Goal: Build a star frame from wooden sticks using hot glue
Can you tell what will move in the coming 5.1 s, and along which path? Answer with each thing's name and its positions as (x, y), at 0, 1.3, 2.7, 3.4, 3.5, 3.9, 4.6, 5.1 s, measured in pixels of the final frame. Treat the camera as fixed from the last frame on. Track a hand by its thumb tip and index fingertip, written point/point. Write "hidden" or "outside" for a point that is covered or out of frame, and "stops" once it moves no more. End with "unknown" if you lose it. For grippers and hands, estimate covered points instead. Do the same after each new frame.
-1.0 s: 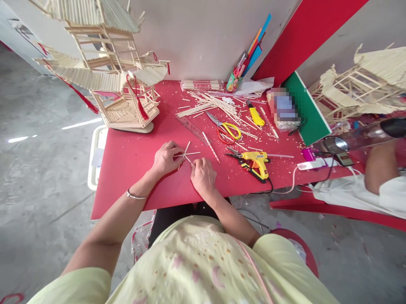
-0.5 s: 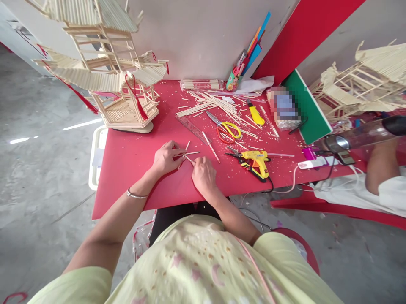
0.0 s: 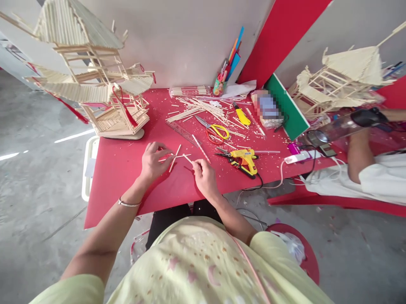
short wooden stick: (188, 160) (191, 163) (178, 168) (180, 170) (180, 170) (180, 170) (180, 170) (188, 172)
red and yellow handled scissors: (213, 131) (213, 131) (194, 176) (193, 179) (194, 179) (194, 180) (197, 182) (206, 183)
left hand: (175, 155)/(174, 152) (197, 165)/(195, 165) (183, 168)/(186, 165) (185, 170)/(187, 166) (185, 170)/(187, 167) (184, 171)/(186, 169) (182, 172)/(186, 171) (192, 173)/(192, 175)
right hand: (194, 162)/(193, 165) (251, 154)/(252, 146) (190, 183)/(193, 166) (189, 186)/(192, 171) (189, 186)/(192, 172) (189, 186)/(192, 173) (192, 187)/(194, 175) (200, 187)/(202, 178)

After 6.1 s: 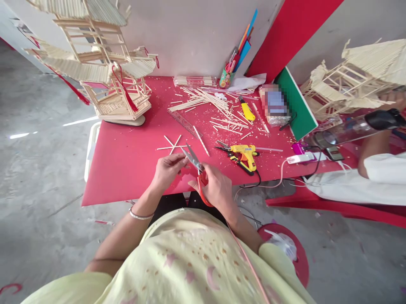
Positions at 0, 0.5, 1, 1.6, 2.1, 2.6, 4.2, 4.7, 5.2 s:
short wooden stick: (183, 159) (182, 158) (181, 158) (179, 157) (173, 152) (174, 154) (182, 158) (184, 159) (185, 160)
red and yellow handled scissors: (200, 171) (195, 169) (193, 170) (204, 146) (213, 134) (219, 121) stops
yellow hot glue gun: (246, 152) (246, 152) (246, 152) (246, 152) (246, 152) (246, 152) (260, 148) (217, 149) (216, 149)
left hand: (189, 160)/(188, 156) (189, 159)/(187, 155) (186, 160)/(185, 157) (182, 157)/(180, 157) (176, 152)/(176, 154) (176, 156)/(174, 158) (184, 162)/(183, 166) stops
right hand: (192, 179)/(201, 164) (187, 175)/(196, 163) (187, 173)/(194, 165) (202, 148)/(211, 140) (210, 137)/(217, 129) (191, 142)/(190, 145) (254, 159)/(254, 156) (212, 158)/(219, 155) (214, 158)/(219, 156)

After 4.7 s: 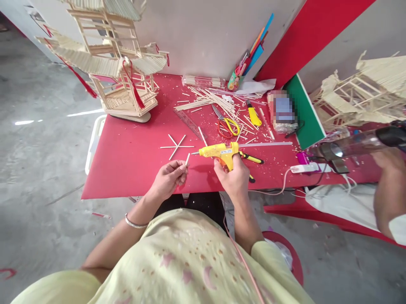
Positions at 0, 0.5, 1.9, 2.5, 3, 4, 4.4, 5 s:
yellow hot glue gun: (221, 152) (220, 152) (219, 153) (249, 157) (248, 155) (241, 160) (239, 155) (240, 154)
right hand: (216, 161)/(223, 158) (217, 161)/(223, 159) (218, 162)/(223, 159) (243, 163)/(249, 164) (248, 163)/(252, 160) (242, 169)/(246, 160) (241, 162)/(250, 154) (183, 160)/(182, 162)

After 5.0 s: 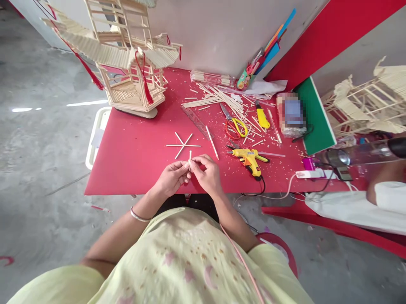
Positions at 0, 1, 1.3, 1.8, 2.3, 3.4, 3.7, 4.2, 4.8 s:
short wooden stick: (190, 158) (186, 150) stops
left hand: (191, 165)/(191, 169) (181, 143)/(182, 144) stops
right hand: (192, 161)/(191, 162) (188, 153)/(186, 155) (188, 153)/(187, 156) (186, 154)/(186, 152) (184, 161)/(185, 153) (187, 159)/(186, 153) (187, 159)/(187, 152) unknown

